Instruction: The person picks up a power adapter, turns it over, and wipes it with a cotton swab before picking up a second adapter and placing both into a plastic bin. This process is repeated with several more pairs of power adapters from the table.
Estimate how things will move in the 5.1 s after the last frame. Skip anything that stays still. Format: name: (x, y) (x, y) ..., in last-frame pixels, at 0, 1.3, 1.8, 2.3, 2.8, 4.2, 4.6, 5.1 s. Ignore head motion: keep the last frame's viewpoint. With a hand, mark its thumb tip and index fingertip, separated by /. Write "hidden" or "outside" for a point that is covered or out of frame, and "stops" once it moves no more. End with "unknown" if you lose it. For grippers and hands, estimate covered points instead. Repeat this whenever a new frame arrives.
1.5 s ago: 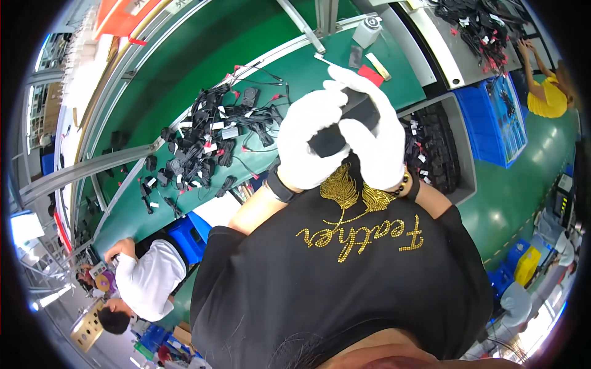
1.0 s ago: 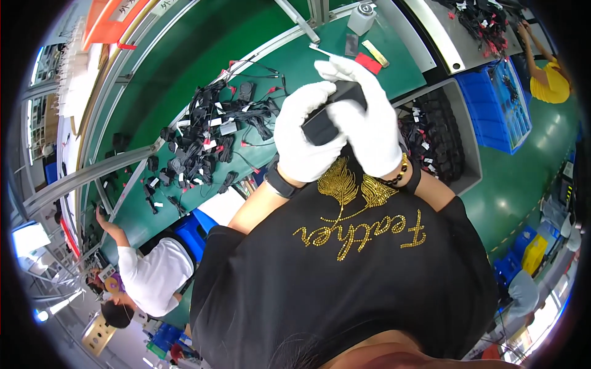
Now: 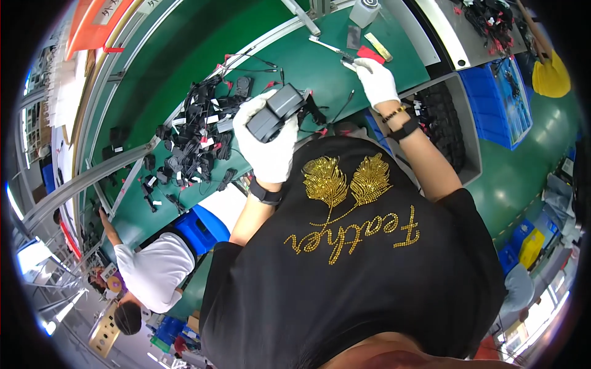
pair of black power adapters: (275, 113) (273, 107) (277, 90) (412, 96) (498, 143) (443, 185) (441, 173) (438, 175)
white and grey cleaning brush: (333, 49) (334, 62) (325, 62) stops
left hand: (297, 115)/(262, 102) (290, 107)/(259, 98) (297, 96)/(260, 75) (339, 73)/(340, 51) (407, 116)/(407, 152) (378, 141)/(373, 140) (365, 141)/(359, 140) (369, 142)/(365, 140)
right hand: (355, 64)/(351, 58) (347, 77)/(346, 71) (301, 103)/(309, 54) (447, 91)/(402, 63) (506, 161)/(500, 129) (444, 181)/(446, 190) (437, 164)/(445, 173) (431, 169)/(438, 178)

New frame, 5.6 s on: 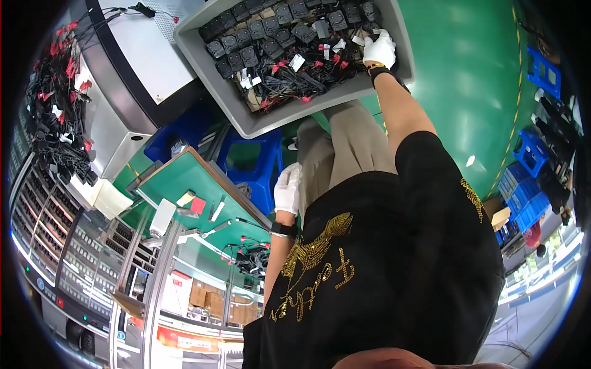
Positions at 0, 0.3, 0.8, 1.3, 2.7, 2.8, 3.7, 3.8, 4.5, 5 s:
black power adapter with cord: hidden hidden hidden hidden hidden hidden (235, 282) (233, 296) (258, 307) (258, 296)
left hand: (297, 170)/(298, 165) (295, 172)/(296, 166) (299, 172)/(299, 167) (311, 183)/(311, 178) (244, 272)/(244, 274) (238, 259)/(239, 259) (236, 284)/(231, 277) (244, 300)/(234, 291) (253, 306)/(255, 310) (248, 302)/(242, 290)
right hand: (366, 39)/(378, 33) (366, 37)/(379, 30) (329, 33)/(328, 17) (330, 22)/(325, 16) (241, 267)/(237, 264) (238, 263)/(234, 261) (236, 276)/(229, 271) (237, 291)/(224, 287) (242, 313)/(233, 310) (248, 309)/(240, 310)

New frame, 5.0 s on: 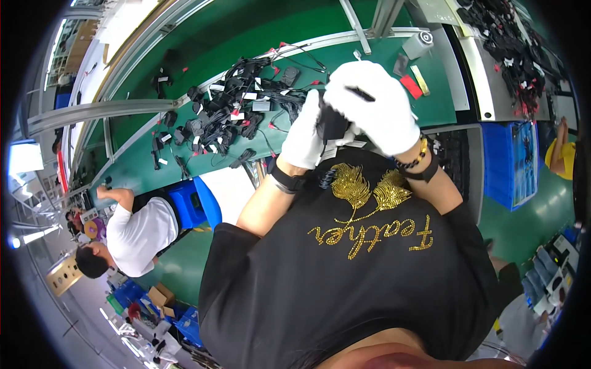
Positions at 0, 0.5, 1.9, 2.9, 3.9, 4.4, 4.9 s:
black power adapter with cord: (331, 122) (336, 126) (334, 107) (409, 112) (424, 163) (445, 146) hidden
black power adapter with cord: (358, 96) (369, 96) (384, 106) (424, 110) (433, 169) (452, 143) hidden
left hand: (307, 92)/(345, 98) (341, 121)/(354, 110) (303, 85)/(349, 92) (395, 132)/(401, 94) (433, 136)/(429, 137) (370, 147)/(370, 143) (349, 165)/(350, 160)
right hand: (337, 105)/(335, 87) (354, 148)/(350, 130) (403, 92)/(383, 89) (416, 117)/(424, 84) (439, 171)/(423, 147) (449, 156)/(454, 126) (404, 145)/(401, 138)

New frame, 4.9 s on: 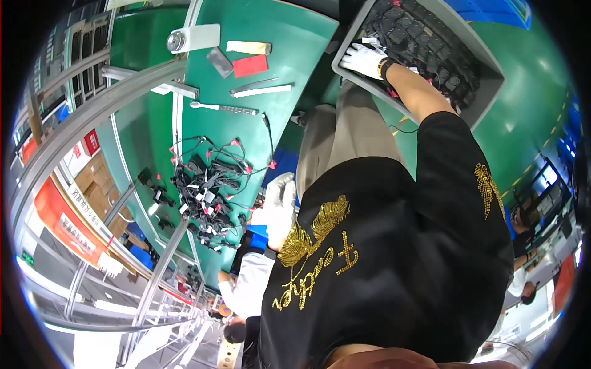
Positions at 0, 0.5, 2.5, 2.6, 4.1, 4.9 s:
black power adapter with cord: hidden hidden hidden hidden (192, 223) (206, 257)
black power adapter with cord: hidden hidden hidden hidden (180, 223) (183, 245)
left hand: (290, 184)/(290, 176) (304, 173)/(299, 167) (182, 121)/(182, 115) (182, 122)/(183, 116) (178, 227)/(173, 215) (199, 288)/(168, 233)
right hand: (354, 66)/(344, 62) (367, 61)/(354, 55) (162, 116)/(160, 110) (159, 117)/(157, 111) (202, 225)/(167, 220) (229, 254)/(177, 224)

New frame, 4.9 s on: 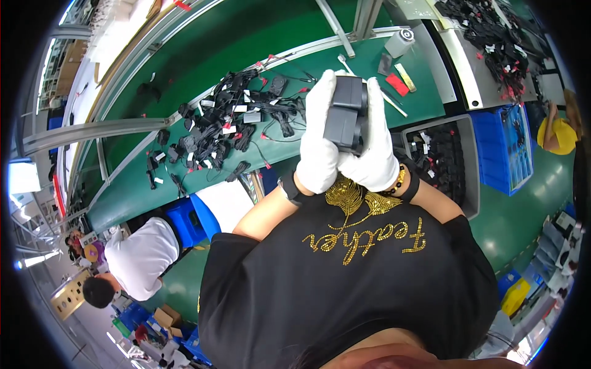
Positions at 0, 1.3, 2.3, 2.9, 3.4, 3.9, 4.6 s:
black power adapter with cord: (344, 127) (405, 107) (471, 141) hidden hidden hidden hidden
black power adapter with cord: (349, 94) (435, 114) (480, 149) hidden hidden hidden hidden
left hand: (329, 137)/(326, 73) (350, 78)/(360, 71) (384, 125)/(381, 121) (346, 160)/(345, 150) (336, 169)/(333, 161) (322, 144)/(321, 140) (196, 69)/(178, 78)
right hand: (324, 156)/(365, 81) (458, 114)/(413, 87) (486, 156)/(474, 133) (417, 168)/(407, 150) (401, 159)/(395, 154) (407, 156)/(411, 144) (382, 136)/(382, 123)

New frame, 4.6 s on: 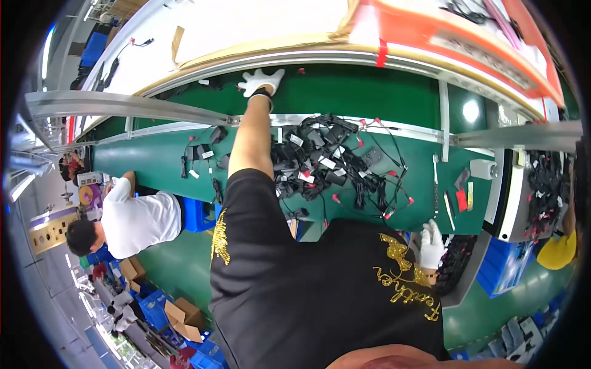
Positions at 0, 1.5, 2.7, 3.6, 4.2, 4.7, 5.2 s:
black power adapter with cord: hidden hidden (394, 188) (425, 234) (421, 236) (434, 227) (435, 226)
black power adapter with cord: hidden (370, 99) (425, 188) (446, 230) (437, 236) (452, 224) (454, 232)
left hand: (282, 73)/(255, 70) (295, 84)/(274, 78) (404, 207)/(407, 152) (438, 254)/(438, 215) (417, 221)/(433, 214) (430, 210)/(447, 200) (429, 204)/(451, 207)
right hand: (426, 232)/(430, 220) (397, 129)/(399, 109) (418, 208)/(430, 184) (447, 250)/(466, 223) (431, 253)/(457, 224) (438, 240)/(472, 220) (455, 254)/(467, 233)

